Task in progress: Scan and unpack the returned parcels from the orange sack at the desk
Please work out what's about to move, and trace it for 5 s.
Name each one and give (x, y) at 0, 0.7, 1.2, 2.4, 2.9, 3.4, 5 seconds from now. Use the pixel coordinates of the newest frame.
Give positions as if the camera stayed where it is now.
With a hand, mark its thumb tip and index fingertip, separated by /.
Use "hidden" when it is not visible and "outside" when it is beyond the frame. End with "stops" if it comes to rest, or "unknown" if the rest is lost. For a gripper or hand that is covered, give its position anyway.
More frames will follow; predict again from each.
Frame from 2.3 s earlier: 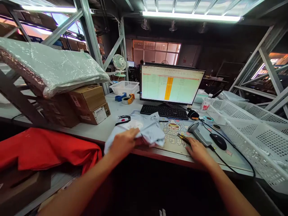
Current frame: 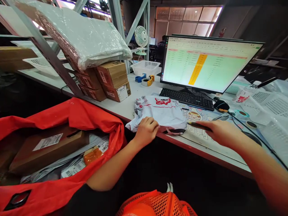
white plastic mailer bag with red print: (160, 114) (161, 114) (158, 115) (158, 114) (158, 113) (151, 126) (165, 128)
black and yellow utility knife: (201, 126) (210, 133) (216, 137) stops
left hand: (159, 125)/(158, 127) (163, 115)/(162, 116) (161, 121)/(161, 121) (162, 118)/(161, 118) (172, 124)/(165, 128) (151, 150)/(147, 161) unknown
right hand: (203, 128)/(194, 121) (178, 107)/(172, 102) (163, 108)/(159, 106) (164, 106)/(160, 106) (156, 110)/(152, 108) (157, 107)/(155, 105) (185, 110)/(184, 111)

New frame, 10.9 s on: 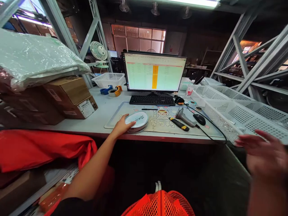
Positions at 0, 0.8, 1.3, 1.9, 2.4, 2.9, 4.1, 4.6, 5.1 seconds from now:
clear oval zip case: (137, 121) (154, 125) (162, 132) (153, 131) (161, 141) (160, 131) (134, 112) (131, 111) (131, 111)
skin-coloured silicone bra pad: hidden hidden hidden hidden hidden hidden (167, 96) (164, 110) (162, 107)
left hand: (135, 121)/(128, 114) (149, 129)/(134, 113) (150, 135)/(149, 126) (150, 135)/(156, 128) (149, 143)/(152, 133) (149, 130)/(146, 123) (139, 111)/(136, 107) (162, 105)/(160, 104) (157, 97)/(158, 103)

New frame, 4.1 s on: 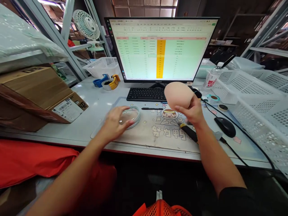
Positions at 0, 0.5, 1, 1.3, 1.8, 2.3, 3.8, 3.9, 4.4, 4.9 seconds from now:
clear oval zip case: (129, 117) (123, 117) (123, 117) (123, 117) (123, 117) (123, 117) (148, 124) (145, 124) (151, 141) (138, 115)
skin-coloured silicone bra pad: (178, 96) (172, 117) (170, 112) (168, 116) (168, 116) (167, 107) (146, 124) (144, 124) hidden hidden
left hand: (133, 120)/(132, 110) (170, 109)/(167, 106) (161, 98)/(164, 106) (162, 99)/(160, 110) (161, 99)/(161, 109) (162, 100)/(160, 101) (137, 120)/(133, 119) (135, 119)/(133, 115) (149, 127)/(151, 123) (124, 105)/(124, 106)
right hand: (175, 108)/(179, 97) (180, 99)/(177, 95) (169, 112)/(169, 107) (166, 116)/(169, 115) (167, 116)/(169, 115) (168, 108)/(164, 104) (157, 126)/(152, 117) (161, 118)/(157, 113) (153, 130)/(151, 128) (155, 119)/(155, 121)

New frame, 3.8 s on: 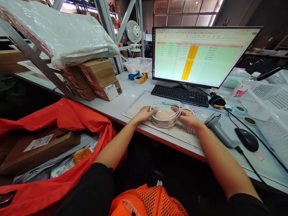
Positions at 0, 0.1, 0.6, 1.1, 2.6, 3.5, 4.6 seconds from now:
clear oval zip case: (165, 115) (164, 114) (166, 128) (159, 106) (174, 123) stops
left hand: (158, 109)/(154, 109) (157, 107)/(155, 105) (168, 115)/(169, 114) (150, 95)/(149, 96) (161, 91)/(159, 88) (164, 95)/(161, 90) (164, 95)/(161, 91)
right hand: (174, 118)/(170, 110) (179, 112)/(176, 107) (169, 119)/(168, 119) (173, 112)/(173, 114) (238, 137)/(243, 131) (242, 140)/(247, 134) (240, 139)/(243, 133)

